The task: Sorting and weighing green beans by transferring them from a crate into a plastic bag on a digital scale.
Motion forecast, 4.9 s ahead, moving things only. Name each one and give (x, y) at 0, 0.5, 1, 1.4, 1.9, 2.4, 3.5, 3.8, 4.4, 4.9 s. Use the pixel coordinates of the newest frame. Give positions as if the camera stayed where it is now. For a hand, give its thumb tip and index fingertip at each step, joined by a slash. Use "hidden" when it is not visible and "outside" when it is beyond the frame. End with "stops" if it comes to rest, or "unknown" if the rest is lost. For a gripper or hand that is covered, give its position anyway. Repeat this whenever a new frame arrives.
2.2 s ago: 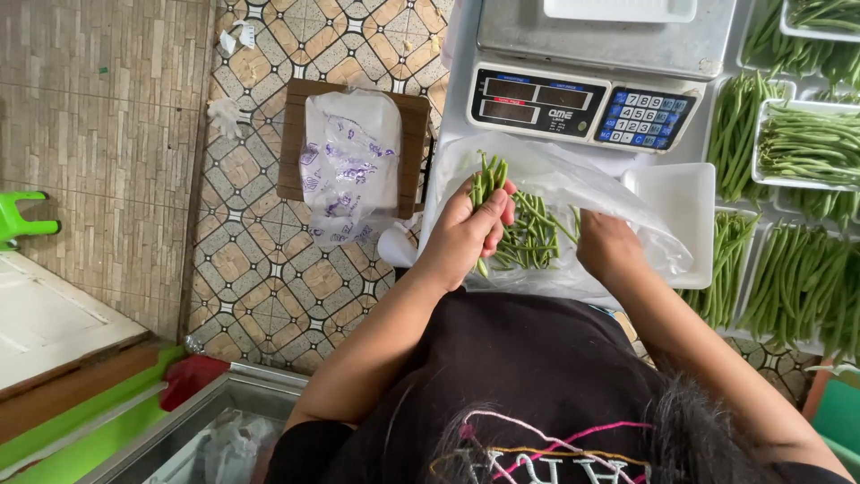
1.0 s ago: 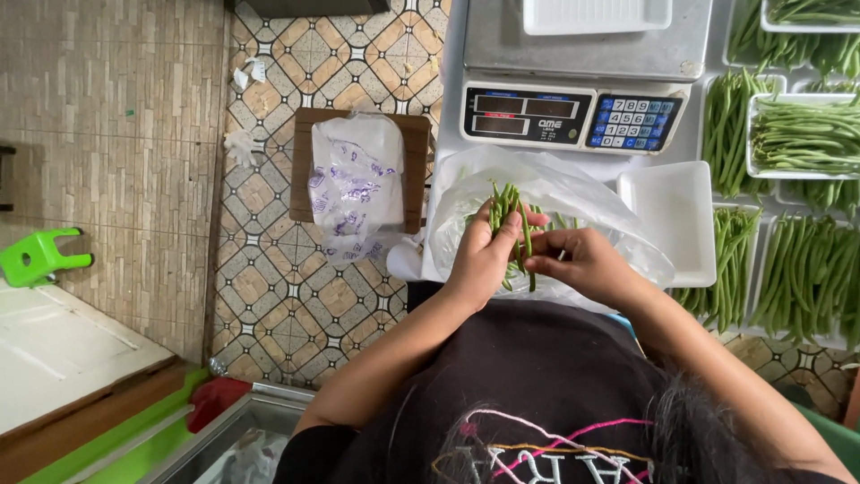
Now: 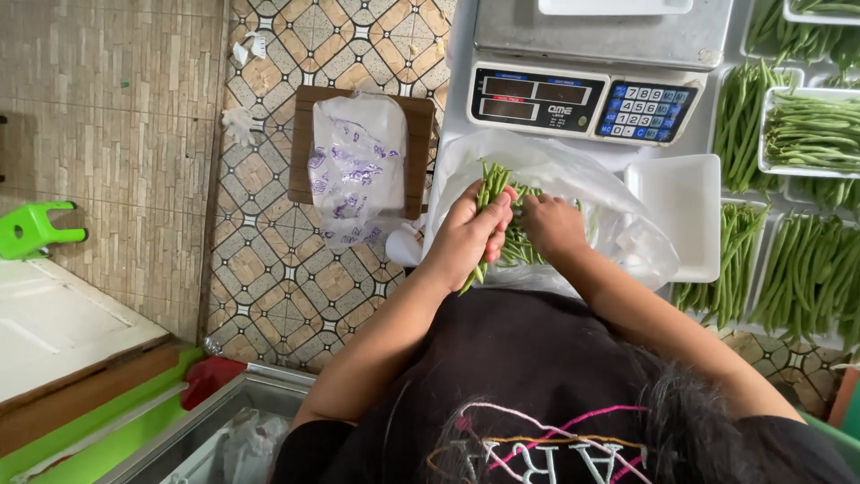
bunch of green beans: (489, 202) (500, 222) (488, 199) (476, 190) (498, 200) (508, 207) (508, 217) (493, 209) (481, 217) (498, 222)
left hand: (507, 195)/(514, 197) (523, 212)/(518, 215) (500, 195)/(498, 199) (493, 189)/(494, 184) (517, 199)/(527, 199) (529, 204)/(533, 201) (520, 220)/(517, 223) (501, 205)/(502, 208) (493, 203)/(503, 210) (505, 200)/(512, 203)
right hand: (524, 223)/(532, 214) (527, 220)/(528, 223) (577, 217)/(569, 213) (508, 208)/(509, 191) (564, 232)/(559, 240) (542, 235)/(535, 251) (510, 230)/(512, 226) (536, 228)/(520, 223) (541, 213)/(542, 204) (528, 240)/(528, 237)

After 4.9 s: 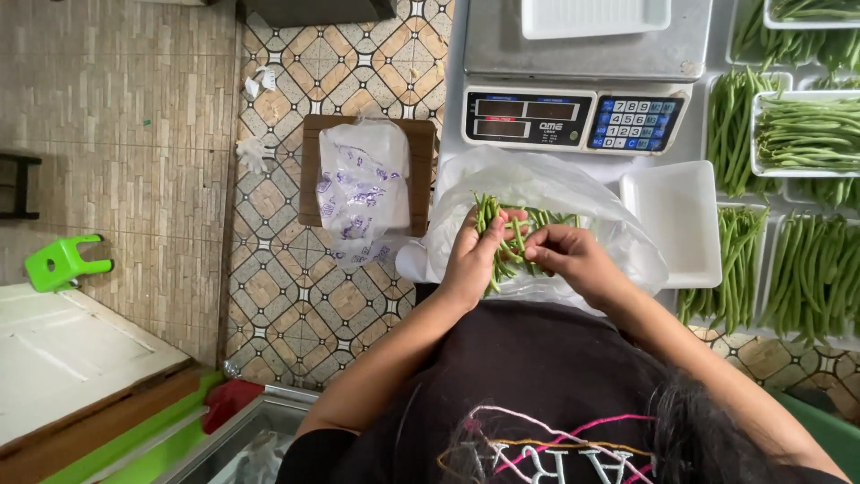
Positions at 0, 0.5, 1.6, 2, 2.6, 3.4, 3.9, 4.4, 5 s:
bunch of green beans: (492, 237) (499, 231) (479, 231) (477, 230) (485, 238) (488, 241) (479, 234) (450, 235) (447, 223)
single green bean: hidden hidden hidden hidden (596, 248) (524, 297) hidden hidden hidden
left hand: (497, 216)/(505, 218) (510, 223)/(516, 215) (483, 235)/(479, 231) (491, 228)/(498, 227) (500, 221)/(503, 219) (494, 212)/(504, 202) (477, 202)/(486, 196) (455, 208)/(461, 203) (451, 207)/(457, 203)
right hand: (524, 253)/(525, 250) (510, 249)/(514, 250) (511, 248)/(501, 244) (539, 236)/(549, 231) (612, 252)/(593, 249) (522, 293)/(502, 299) (514, 273)/(514, 254) (554, 242)/(565, 227) (534, 244)/(523, 229)

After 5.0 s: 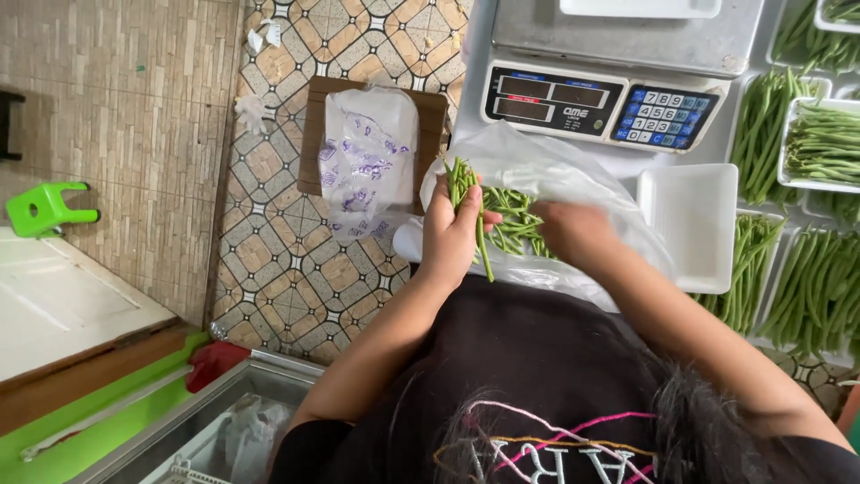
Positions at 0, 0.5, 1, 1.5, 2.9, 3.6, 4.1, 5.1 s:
bunch of green beans: (465, 202) (453, 206) (448, 206) (452, 213) (498, 219) (498, 219) (525, 226) (497, 215)
single green bean: hidden hidden hidden hidden (564, 260) (611, 254) (549, 204) hidden
left hand: (472, 185)/(478, 182) (458, 189)/(464, 185) (454, 190)/(461, 185) (459, 198)/(468, 193) (508, 200)/(511, 192) (509, 192)/(513, 180) (534, 196)/(538, 182) (504, 193)/(500, 173)
right hand: (547, 232)/(536, 215) (553, 224)/(538, 212) (548, 228)/(551, 225) (530, 222)/(534, 220) (549, 250)/(550, 244) (650, 273)/(648, 271) (565, 229)/(567, 227) (536, 225)/(529, 223)

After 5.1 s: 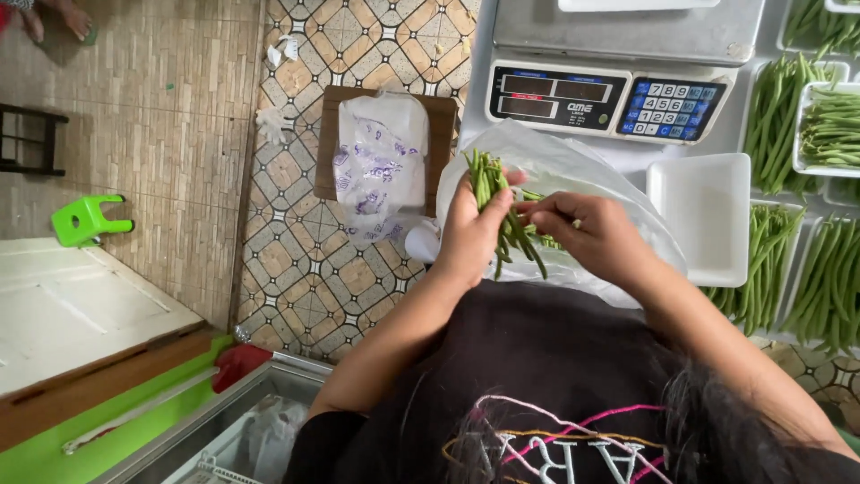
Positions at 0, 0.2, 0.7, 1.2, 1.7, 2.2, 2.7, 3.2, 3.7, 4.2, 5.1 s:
bunch of green beans: (497, 208) (462, 201) (455, 221) (455, 217) (461, 219) (456, 215) (444, 216) (450, 215) (447, 225) (473, 219) (511, 198)
left hand: (503, 186)/(499, 168) (468, 188)/(466, 167) (462, 206)/(463, 183) (464, 202)/(463, 179) (467, 200)/(468, 176) (464, 199)/(466, 177) (456, 196)/(461, 178) (466, 198)/(468, 181) (460, 210)/(466, 191) (485, 202)/(495, 181) (515, 174)/(528, 139)
right hand: (535, 217)/(529, 216) (583, 221)/(593, 198) (494, 290)/(478, 279) (502, 236)/(497, 226) (542, 205)/(539, 209) (533, 242)/(528, 238) (549, 202)/(542, 194) (539, 212)/(541, 204) (529, 207)/(532, 200) (590, 274)/(585, 260) (546, 222)/(529, 177)

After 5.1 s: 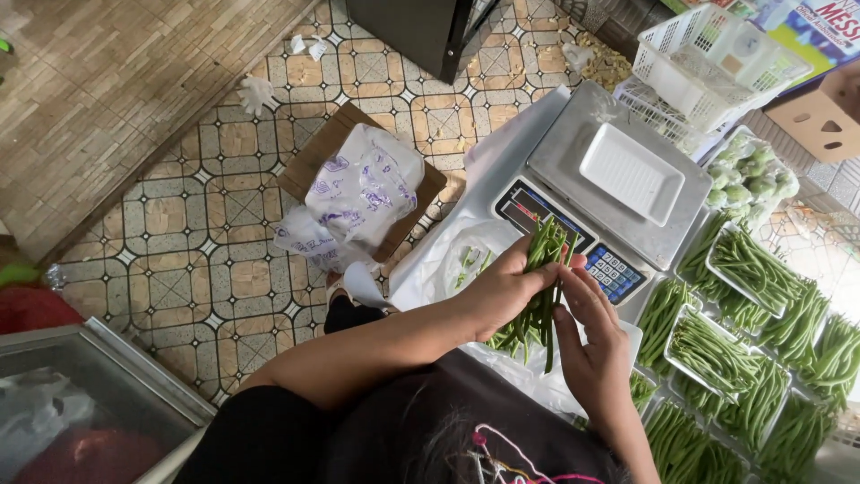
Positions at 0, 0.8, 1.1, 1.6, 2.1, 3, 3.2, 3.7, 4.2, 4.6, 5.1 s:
bunch of green beans: (542, 280) (544, 285) (533, 276) (486, 230) (506, 249) (576, 307) (570, 304) (541, 260) (492, 241) (496, 249) (496, 255)
left hand: (561, 264)/(571, 245) (561, 275)/(573, 255) (551, 260)/(557, 251) (499, 213)/(501, 204) (524, 240)/(534, 228) (596, 296)/(604, 285) (591, 294)/(600, 278) (560, 234)/(558, 237) (506, 209)/(509, 207) (510, 216)/(514, 216) (514, 223)/(518, 223)
right hand: (559, 310)/(564, 272) (548, 312)/(569, 286) (544, 305)/(555, 278) (489, 305)/(489, 295) (545, 348)/(542, 340) (594, 312)/(609, 298) (587, 309)/(602, 291) (570, 276)/(578, 264) (487, 335)/(490, 321) (531, 338)/(527, 326) (523, 326)/(523, 320)

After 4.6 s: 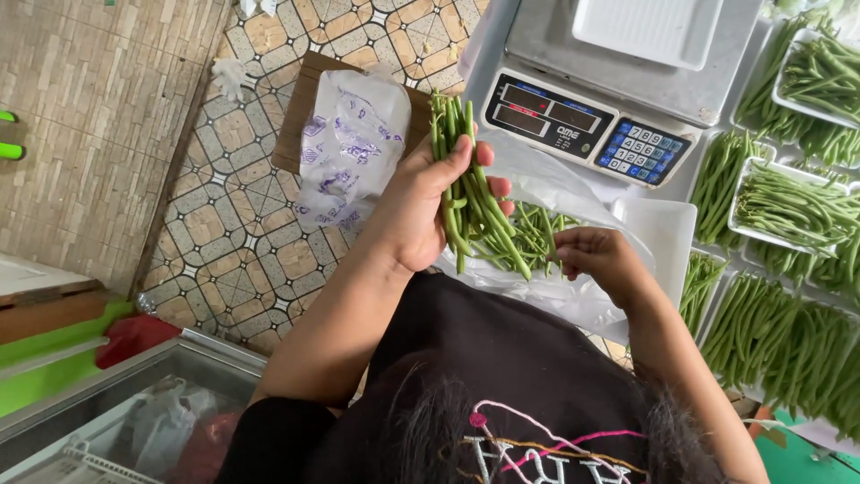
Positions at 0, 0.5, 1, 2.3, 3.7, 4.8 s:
bunch of green beans: (465, 181) (468, 189) (449, 196) (424, 193) (440, 183) (471, 189)
left hand: (467, 138)/(478, 133) (475, 145)/(485, 142) (452, 152)/(461, 148) (427, 152)/(438, 146) (444, 139)/(456, 133) (479, 149)/(484, 142)
right hand: (559, 255)/(553, 243) (553, 241)/(552, 234) (518, 269)/(502, 258) (492, 249)/(485, 250) (521, 241)/(515, 235) (530, 261)/(529, 256)

